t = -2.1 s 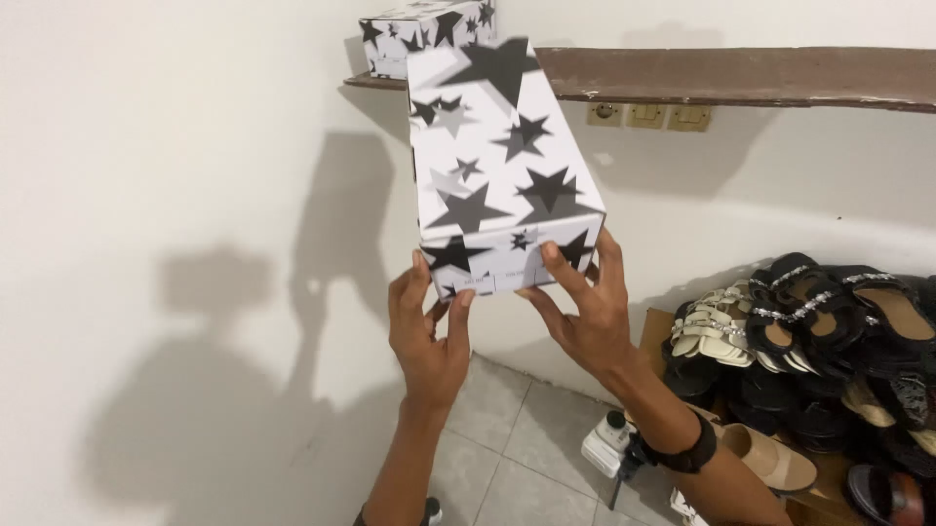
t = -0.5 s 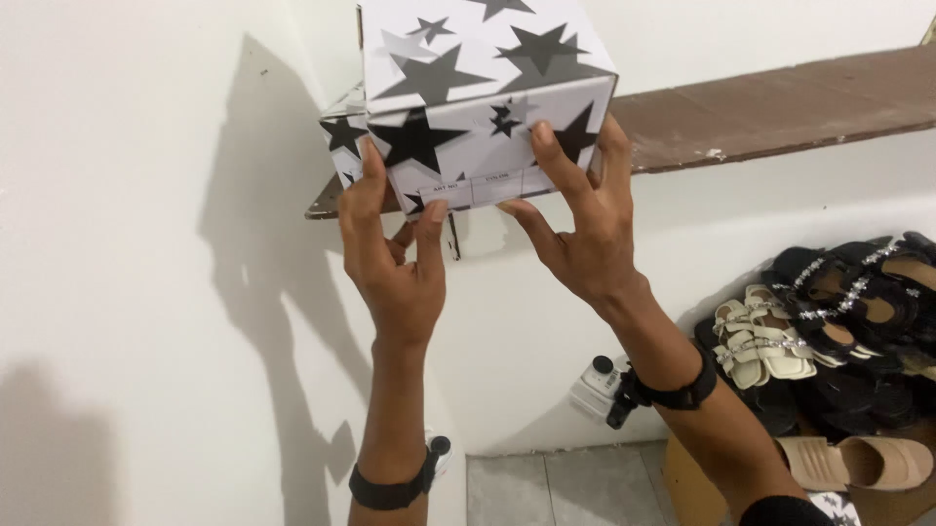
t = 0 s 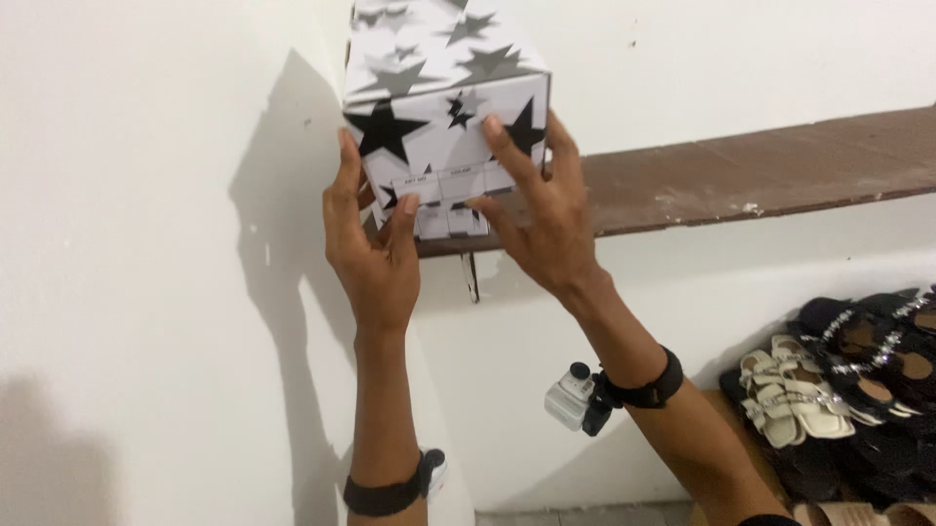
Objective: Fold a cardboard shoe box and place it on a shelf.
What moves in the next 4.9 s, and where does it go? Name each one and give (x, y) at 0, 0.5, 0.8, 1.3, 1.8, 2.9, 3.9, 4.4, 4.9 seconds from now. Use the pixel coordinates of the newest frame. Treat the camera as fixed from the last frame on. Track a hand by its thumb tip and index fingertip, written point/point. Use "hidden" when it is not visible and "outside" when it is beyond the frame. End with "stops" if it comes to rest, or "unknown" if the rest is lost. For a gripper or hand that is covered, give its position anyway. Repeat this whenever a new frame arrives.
closed star-patterned shoe box: (443, 99) (433, 56) (430, 61) (425, 85) (430, 98) (437, 118) (435, 169) hidden hidden
left hand: (416, 192)/(349, 140) (410, 152)/(339, 93) (406, 146)/(342, 89) (402, 149)/(347, 98) (397, 141)/(351, 89) (446, 211)/(416, 168) (536, 457)/(511, 392) outside outside
right hand: (465, 205)/(488, 129) (458, 170)/(476, 81) (454, 165)/(468, 79) (446, 166)/(459, 86) (446, 157)/(466, 87) (469, 219)/(480, 161) (642, 479)/(677, 410) outside unknown

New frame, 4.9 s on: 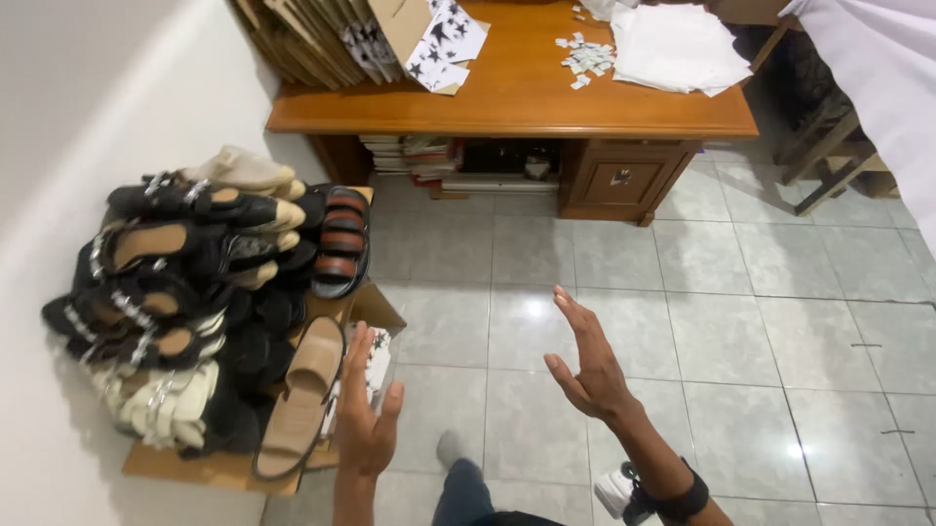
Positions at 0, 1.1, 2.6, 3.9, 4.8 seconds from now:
foldable star-patterned cardboard shoe box: (439, 44) (439, 44) (463, 10) outside outside
left hand: (397, 382)/(368, 333) (475, 52)/(466, 44) outside outside outside
right hand: (547, 354)/(559, 300) (545, 59)/(550, 28) outside outside outside

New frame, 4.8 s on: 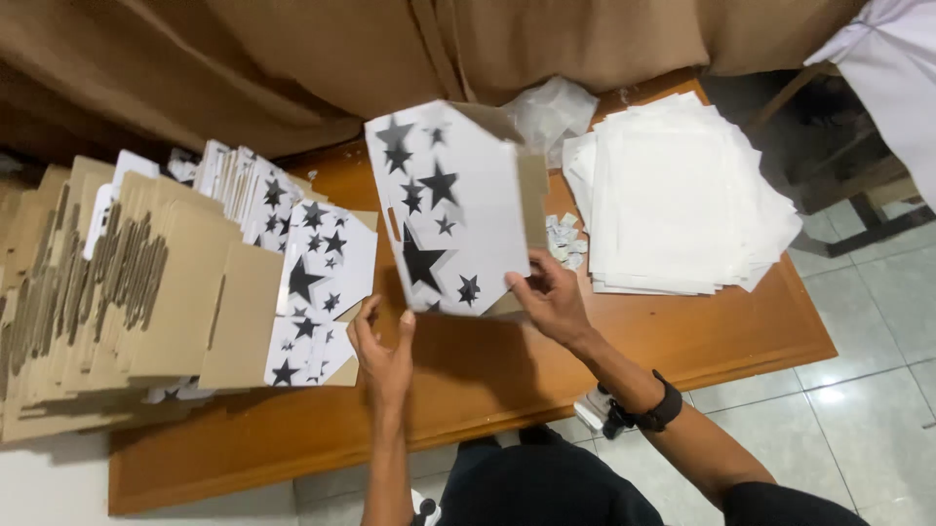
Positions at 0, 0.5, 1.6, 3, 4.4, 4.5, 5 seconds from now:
foldable star-patterned cardboard shoe box: (453, 209) (437, 266) (466, 317) (496, 322) (484, 320) (484, 319) (489, 333)
left hand: (410, 315)/(378, 299) (451, 296)/(420, 282) (413, 329)/(401, 303) (458, 333)/(432, 292) (500, 372)/(482, 312) (504, 386)/(484, 317) (500, 439)/(484, 339)
right hand: (511, 278)/(512, 259) (483, 333)/(470, 315) (526, 303)/(529, 293) (501, 289)/(499, 245) (500, 390)/(499, 296) (500, 395)/(498, 298) (472, 322)/(474, 277)

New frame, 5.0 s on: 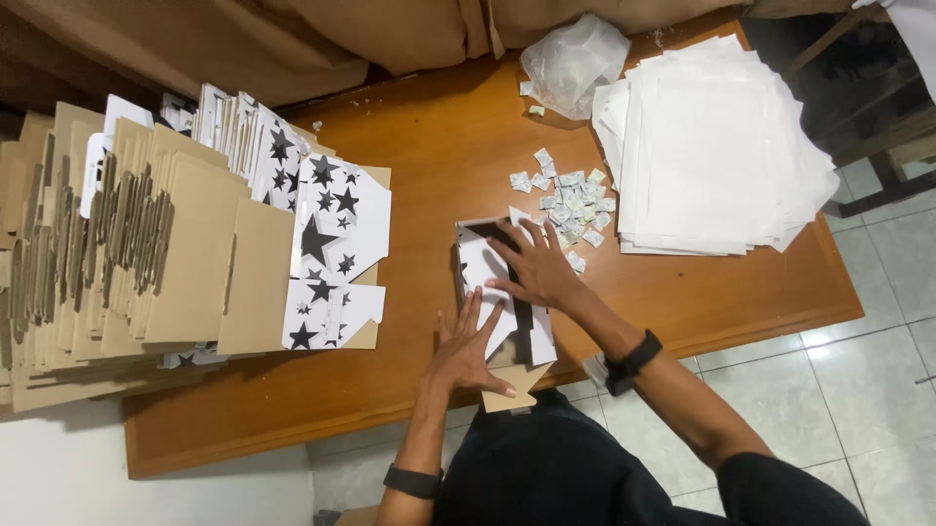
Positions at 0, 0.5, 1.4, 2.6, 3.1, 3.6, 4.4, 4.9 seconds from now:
foldable star-patterned cardboard shoe box: (503, 300) (504, 298) (505, 297) (506, 295) (506, 298) (506, 295) (509, 304) (513, 321)
left hand: (510, 404)/(500, 303) (509, 408)/(500, 305) (513, 377)/(495, 313) (495, 323)/(490, 316) (496, 323)/(493, 314) (502, 317)/(497, 310) (488, 220)/(489, 192) (501, 268)/(504, 253)
right hand: (487, 286)/(492, 240) (502, 260)/(497, 206) (507, 274)/(514, 255) (509, 321)/(520, 275) (508, 312)/(525, 273) (507, 312)/(523, 274) (508, 298)/(516, 265) (500, 289)/(521, 260)

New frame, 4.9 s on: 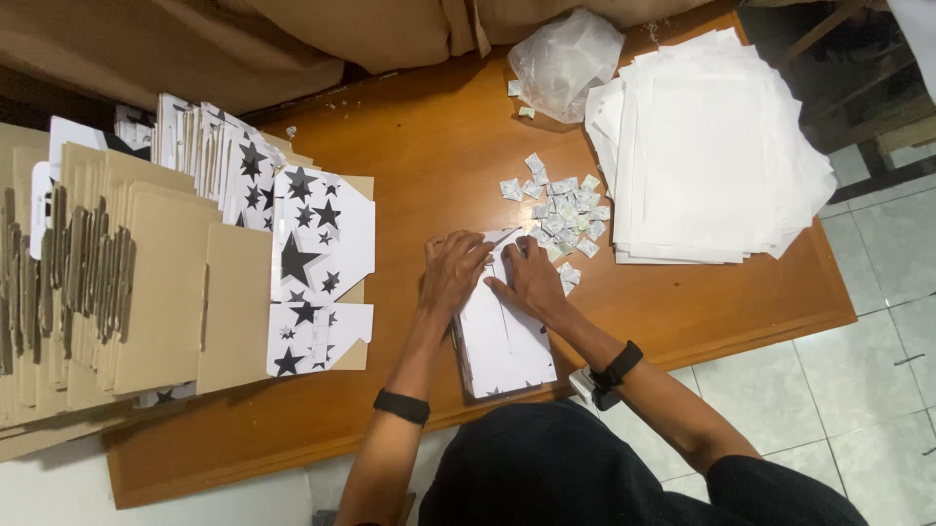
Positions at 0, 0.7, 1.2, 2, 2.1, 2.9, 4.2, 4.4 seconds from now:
foldable star-patterned cardboard shoe box: (502, 314) (500, 310) (500, 308) (501, 300) (498, 299) (456, 258) (437, 257) (438, 261)
left hand: (487, 261)/(489, 245) (476, 274)/(484, 267) (480, 276)/(489, 268) (466, 300)/(452, 282) (467, 298)/(456, 281) (482, 320)/(459, 258) (425, 345)/(375, 320) (421, 351)/(377, 323)
right hand: (487, 282)/(507, 251) (500, 285)/(513, 246) (496, 282)/(513, 243) (497, 292)/(525, 250) (494, 295)/(519, 251) (524, 247)/(532, 223) (512, 308)/(515, 286) (506, 318)/(516, 266)

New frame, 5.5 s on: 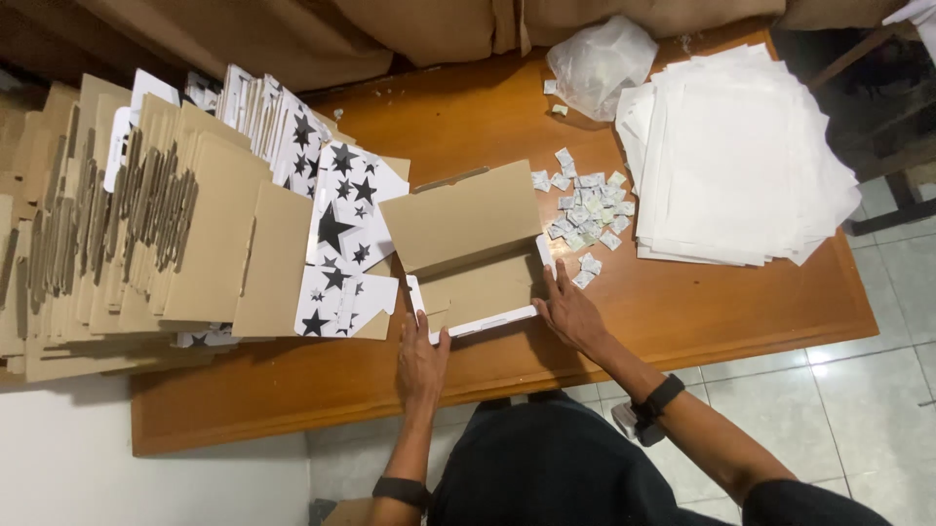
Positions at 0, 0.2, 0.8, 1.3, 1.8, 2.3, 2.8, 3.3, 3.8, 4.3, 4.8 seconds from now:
white tissue paper sheet: (720, 161) (720, 161) (720, 161) (720, 161) (720, 161) (725, 164) (726, 172) (772, 146) (744, 211) (608, 263) (548, 287)
left hand: (444, 330)/(419, 313) (454, 317)/(431, 298) (638, 299)/(618, 259) (725, 251)/(710, 222) (747, 178)/(724, 159) (724, 161)/(706, 141) (710, 166)/(696, 149) (772, 126)/(749, 95) (703, 129)/(696, 121) (549, 238)/(546, 241) (474, 312)/(468, 311)
right hand: (536, 303)/(551, 267) (556, 299)/(576, 258) (687, 318)/(725, 287) (773, 282)/(806, 258) (813, 187)/(836, 174) (794, 172)/(830, 152) (809, 168)/(833, 153) (876, 148)/(866, 141) (855, 172)/(848, 160) (730, 239)/(729, 206) (634, 251)/(637, 245)

